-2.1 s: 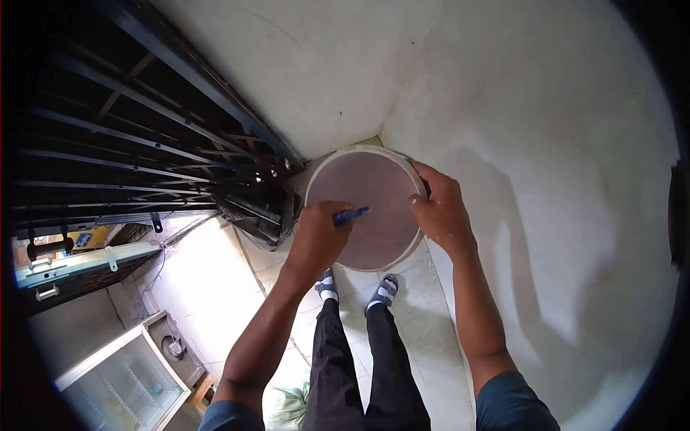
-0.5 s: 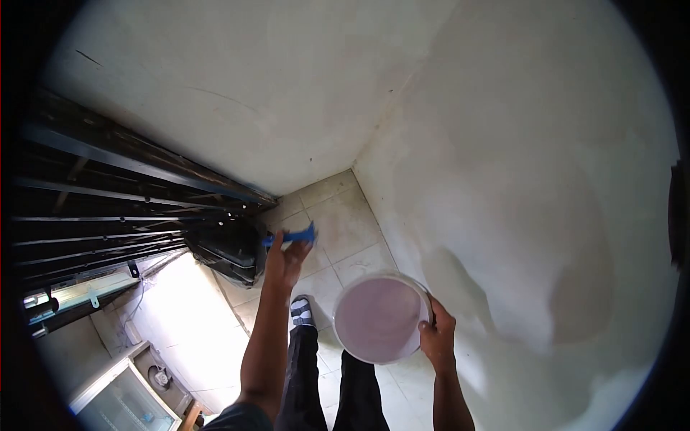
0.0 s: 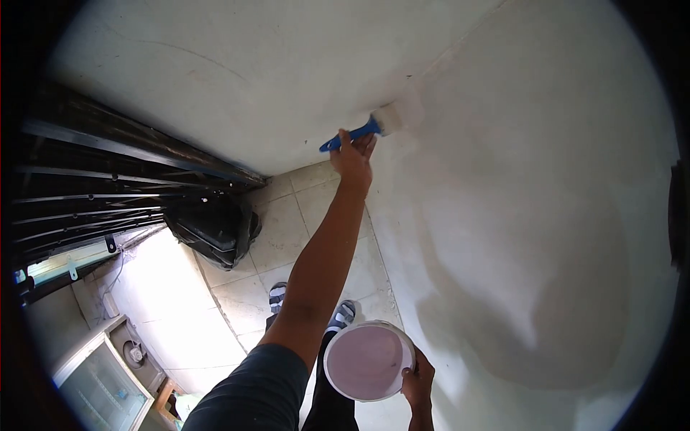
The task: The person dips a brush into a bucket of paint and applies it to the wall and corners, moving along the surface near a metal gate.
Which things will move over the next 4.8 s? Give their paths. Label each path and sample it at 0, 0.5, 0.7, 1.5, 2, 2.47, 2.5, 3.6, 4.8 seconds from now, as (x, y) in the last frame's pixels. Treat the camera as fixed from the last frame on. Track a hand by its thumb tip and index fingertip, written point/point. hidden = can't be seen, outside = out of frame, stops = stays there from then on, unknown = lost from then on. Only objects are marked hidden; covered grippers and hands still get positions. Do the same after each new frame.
blue-handled paintbrush: (364, 129) (433, 69) (362, 140) (391, 88) (417, 75) (360, 158) (359, 161) (384, 140) outside
plastic paint bucket: (369, 361) (378, 363) (378, 369) (379, 376) (380, 381) (369, 381) (369, 381) (371, 373) (385, 387)
left hand: (344, 128)/(348, 129) (403, 18)/(412, 20) (350, 116)/(363, 125) (358, 86)/(365, 94) (413, 55)/(413, 75) (356, 143)/(361, 146) (355, 150)/(359, 154) (363, 139)/(371, 142) unknown
right hand: (406, 372)/(411, 347) (417, 373)/(419, 349) (416, 378)/(420, 354) (414, 385)/(418, 364) (414, 390)/(417, 370) (403, 390)/(408, 370) (403, 390)/(408, 370) (404, 381)/(409, 360) (423, 393)/(426, 376)

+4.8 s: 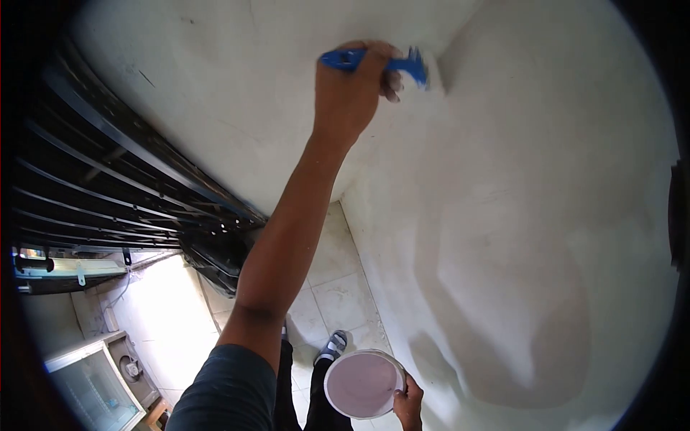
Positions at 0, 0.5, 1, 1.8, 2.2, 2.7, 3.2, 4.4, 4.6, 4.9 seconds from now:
blue-handled paintbrush: (392, 65) (363, 177) (361, 405) hidden hidden outside hidden outside hidden outside
plastic paint bucket: (364, 384) (375, 395) (404, 423) hidden hidden hidden hidden hidden hidden outside
left hand: (384, 54)/(395, 65) (356, 171)/(359, 172) (300, 397)/(312, 405) unknown
right hand: (399, 390)/(400, 374) (407, 402)/(410, 385) (445, 427)/(448, 403) unknown

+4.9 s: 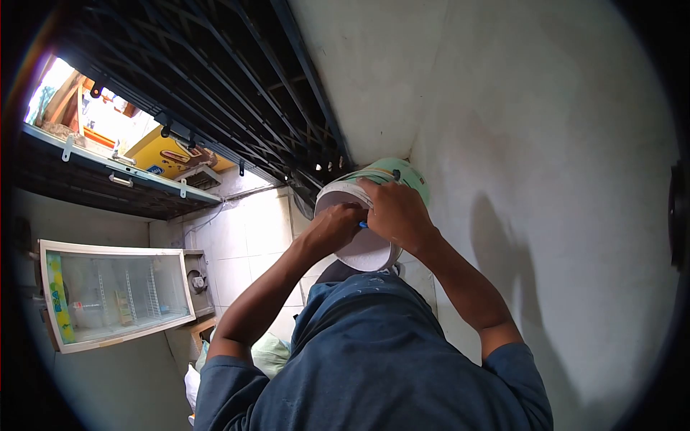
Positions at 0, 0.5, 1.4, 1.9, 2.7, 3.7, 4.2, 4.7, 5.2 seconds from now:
blue-handled paintbrush: (362, 225) (346, 229) (300, 146) (365, 142) (405, 132) (405, 152) (410, 130) (410, 137) (410, 146)
plastic paint bucket: (369, 215) (368, 226) (360, 177) (361, 197) (370, 209) (375, 211) stops
left hand: (360, 225)/(370, 218) (342, 235)/(345, 229) (282, 144)/(292, 139) (365, 139)/(367, 139) (408, 129)/(407, 128) (409, 149)/(409, 147) (410, 129)/(409, 127) (410, 138)/(408, 136) (414, 144)/(412, 143)
right hand: (376, 206)/(366, 184) (371, 211)/(360, 197) (391, 183)/(397, 163) (376, 208)/(384, 201) (381, 219)/(387, 210) (385, 219)/(390, 211) stops

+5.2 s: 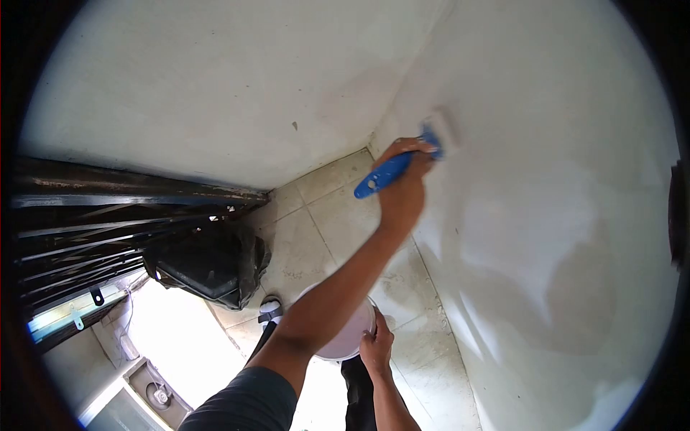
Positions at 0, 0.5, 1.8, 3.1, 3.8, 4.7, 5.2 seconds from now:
blue-handled paintbrush: (410, 157) (369, 146) (392, 159) (222, 341) hidden hidden hidden
plastic paint bucket: (343, 326) (339, 321) (329, 321) outside hidden hidden hidden
left hand: (422, 148)/(417, 146) (374, 139)/(370, 134) (403, 155)/(400, 153) (220, 330)/(228, 327) unknown
right hand: (371, 332)/(374, 308) (365, 331)/(369, 306) (355, 327)/(362, 304) outside unknown

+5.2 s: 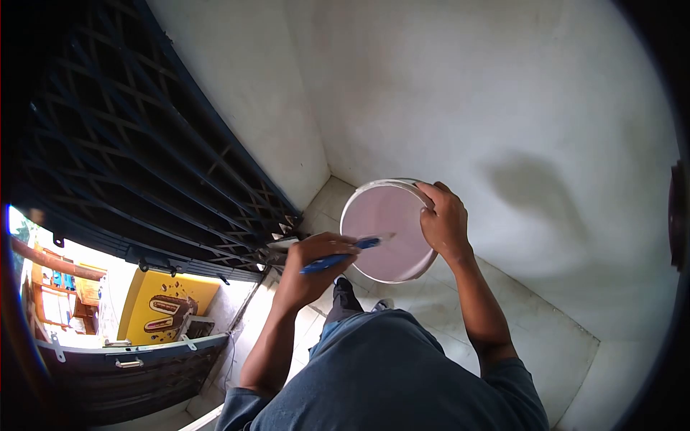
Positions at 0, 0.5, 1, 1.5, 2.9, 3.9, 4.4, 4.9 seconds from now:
blue-handled paintbrush: (350, 250) (393, 236) (384, 244) (367, 237) (284, 177) (332, 158) (334, 162) (344, 163)
plastic paint bucket: (389, 231) (381, 233) (376, 236) (370, 232) (341, 212) (353, 229) stops
left hand: (349, 255)/(351, 243) (386, 238)/(395, 233) (376, 246)/(387, 243) (367, 243)/(369, 235) (280, 177)/(280, 174) (334, 153)/(333, 153) (337, 156)/(336, 157) (348, 159)/(346, 158)
right hand: (431, 208)/(422, 185) (414, 205)/(402, 182) (406, 208)/(393, 187) (400, 201)/(386, 182) (364, 204)/(361, 195) (365, 228)/(363, 220) stops

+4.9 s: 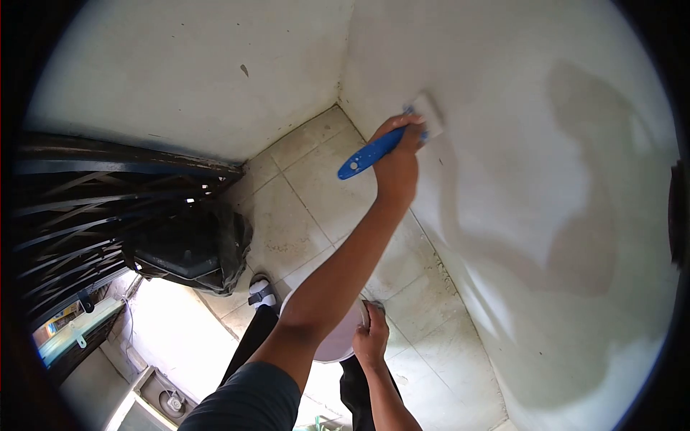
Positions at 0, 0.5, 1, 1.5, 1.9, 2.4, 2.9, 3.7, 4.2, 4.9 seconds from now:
blue-handled paintbrush: (395, 137) (385, 145) (392, 161) (364, 119) (359, 150) (356, 145) (360, 144) (355, 142) (356, 160) (407, 187)
plastic paint bucket: (334, 326) (326, 321) (318, 317) (340, 318) (340, 313) (335, 309) (336, 306) (334, 304) (340, 310) (334, 310)
left hand: (415, 127)/(411, 122) (406, 133)/(402, 130) (407, 150)/(403, 145) (367, 106)/(367, 100) (349, 147)/(350, 140) (370, 160)/(353, 134) (376, 162)/(356, 133) (369, 155)/(353, 133) (379, 157)/(373, 157) (422, 183)/(411, 181)
right hand: (361, 324)/(365, 303) (363, 322)/(365, 300) (356, 321)/(361, 304) (368, 321)/(371, 299) (371, 318)/(369, 295) (366, 313)/(364, 291) (366, 311)/(366, 288) (364, 310)/(364, 286) (371, 312)/(370, 288) (372, 310)/(370, 302)

